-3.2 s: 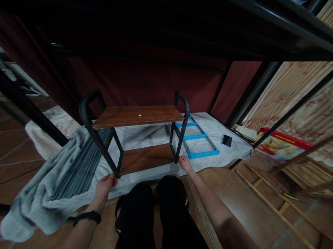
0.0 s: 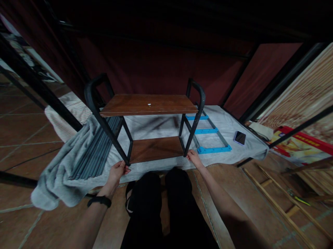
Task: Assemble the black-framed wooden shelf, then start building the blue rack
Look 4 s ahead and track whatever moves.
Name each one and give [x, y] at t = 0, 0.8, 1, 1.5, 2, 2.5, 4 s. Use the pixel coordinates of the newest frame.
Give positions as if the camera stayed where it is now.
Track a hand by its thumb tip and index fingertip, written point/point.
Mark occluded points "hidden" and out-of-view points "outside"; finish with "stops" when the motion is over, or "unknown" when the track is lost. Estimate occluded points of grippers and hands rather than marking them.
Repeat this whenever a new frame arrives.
left hand: [126, 162]/[127, 164] [126, 162]/[127, 164] [126, 162]/[127, 164] [125, 161]/[127, 164] [125, 161]/[127, 163] [125, 162]/[127, 164] [122, 155]/[122, 155]
right hand: [188, 154]/[187, 155] [187, 154]/[188, 156] [187, 153]/[187, 155] [187, 153]/[186, 154] [187, 152]/[186, 153] [187, 152]/[187, 154] [185, 141]/[184, 142]

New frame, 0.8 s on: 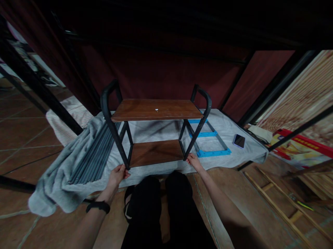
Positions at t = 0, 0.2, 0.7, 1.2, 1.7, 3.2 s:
left hand: [126, 166]/[126, 168] [126, 166]/[126, 168] [125, 165]/[126, 168] [124, 165]/[127, 167] [125, 166]/[126, 167] [122, 159]/[122, 159]
right hand: [187, 157]/[187, 159] [187, 157]/[187, 158] [187, 157]/[186, 158] [187, 155]/[186, 156] [187, 155]/[186, 158] [185, 144]/[184, 145]

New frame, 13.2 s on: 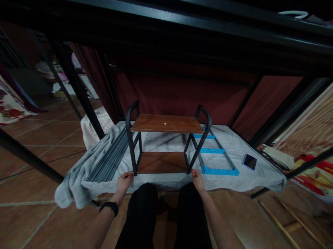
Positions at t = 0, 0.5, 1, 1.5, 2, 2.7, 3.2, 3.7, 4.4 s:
left hand: [132, 176]/[133, 175] [132, 174]/[133, 174] [123, 167]/[125, 166] [116, 127]/[121, 128] [123, 122]/[128, 123] [120, 124]/[127, 124] [121, 124]/[123, 125] [125, 124]/[126, 127] [124, 127]/[125, 131]

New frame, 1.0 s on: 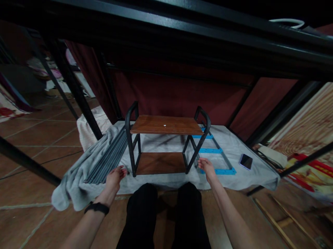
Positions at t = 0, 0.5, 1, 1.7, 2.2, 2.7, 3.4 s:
left hand: [123, 168]/[124, 168] [115, 129]/[120, 130] [123, 124]/[128, 125] [120, 126]/[126, 126] [120, 126]/[123, 127] [125, 126]/[125, 130] [124, 129]/[125, 133]
right hand: [201, 160]/[200, 160] [211, 130]/[208, 130] [207, 133]/[206, 133] [205, 132]/[204, 134] [204, 131]/[204, 135] [206, 131]/[206, 135] [207, 133]/[207, 138]

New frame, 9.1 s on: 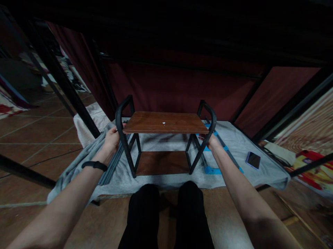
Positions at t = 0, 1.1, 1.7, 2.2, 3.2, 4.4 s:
black-framed wooden shelf: [163, 141] [165, 139] [167, 138] [169, 138] [171, 138] [176, 138]
left hand: [127, 129]/[126, 127] [128, 174]/[127, 169] [132, 172]/[133, 173] [134, 174]/[133, 175] [132, 178]/[135, 176] [126, 183]/[133, 177]
right hand: [201, 131]/[202, 134] [198, 161]/[198, 162] [195, 170]/[194, 173] [193, 170]/[194, 174] [194, 172]/[195, 173] [195, 174]/[197, 173]

